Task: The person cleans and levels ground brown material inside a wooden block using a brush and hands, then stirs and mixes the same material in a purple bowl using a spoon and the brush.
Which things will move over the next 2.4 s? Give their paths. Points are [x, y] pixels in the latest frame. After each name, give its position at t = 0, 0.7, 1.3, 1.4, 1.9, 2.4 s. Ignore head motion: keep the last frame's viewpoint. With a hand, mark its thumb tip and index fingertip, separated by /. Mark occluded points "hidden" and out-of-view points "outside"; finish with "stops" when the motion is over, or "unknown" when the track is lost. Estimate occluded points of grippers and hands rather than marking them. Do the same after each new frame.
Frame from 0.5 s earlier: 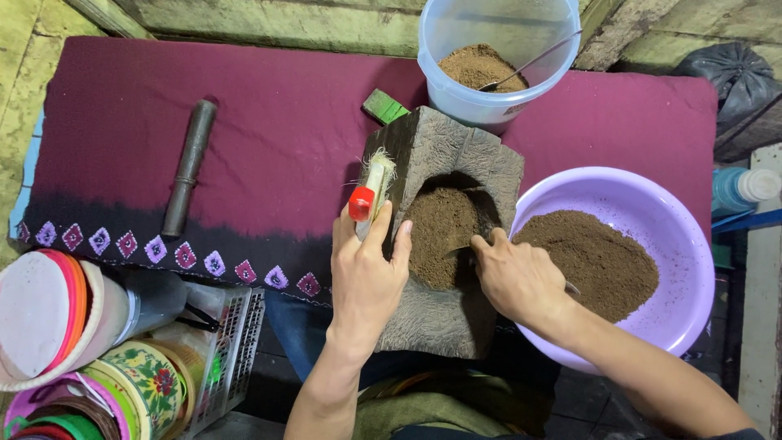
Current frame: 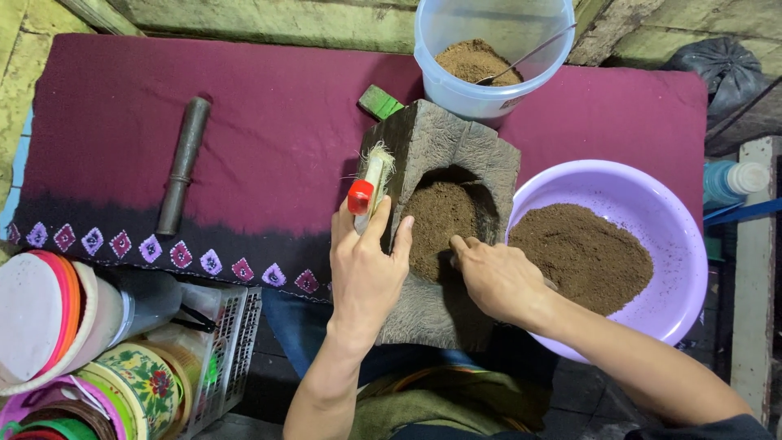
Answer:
paintbrush with red-tipped handle: [369, 189] [411, 296] [495, 243] [478, 234] [354, 263] [344, 236]
metal spoon: [501, 269] [486, 245] [616, 271] [633, 269] [528, 230] [515, 275]
left hand: [409, 216]/[389, 196] [459, 291]/[431, 250] [506, 267]/[502, 245] [499, 258]/[494, 214] [411, 237]/[417, 235] [426, 254]/[392, 219]
right hand: [474, 262]/[465, 256] [486, 252]/[474, 239] [610, 272]/[617, 273] [627, 271]/[633, 258] [527, 232]/[525, 219] [510, 265]/[502, 243]

